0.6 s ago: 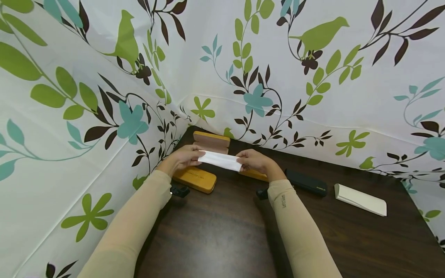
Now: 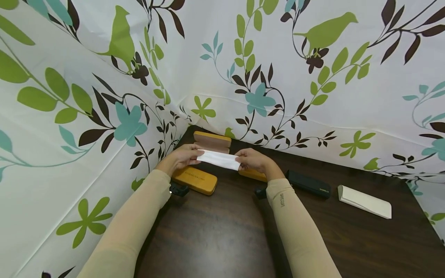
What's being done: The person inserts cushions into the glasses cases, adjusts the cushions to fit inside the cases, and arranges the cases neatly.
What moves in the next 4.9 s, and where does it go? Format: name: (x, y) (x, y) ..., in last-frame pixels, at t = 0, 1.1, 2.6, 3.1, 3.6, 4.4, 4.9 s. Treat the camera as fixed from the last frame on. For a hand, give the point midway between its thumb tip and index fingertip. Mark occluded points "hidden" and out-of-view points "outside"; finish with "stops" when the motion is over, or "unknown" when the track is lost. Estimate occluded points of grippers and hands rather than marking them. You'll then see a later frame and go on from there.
white cloth cushion: (219, 160) (215, 153) (211, 150) (211, 150) (211, 150) (211, 150) hidden
left hand: (201, 153) (199, 146) (193, 142) (190, 141) (195, 143) (195, 133) (193, 158)
right hand: (233, 160) (229, 152) (225, 149) (225, 147) (222, 147) (225, 139) (219, 162)

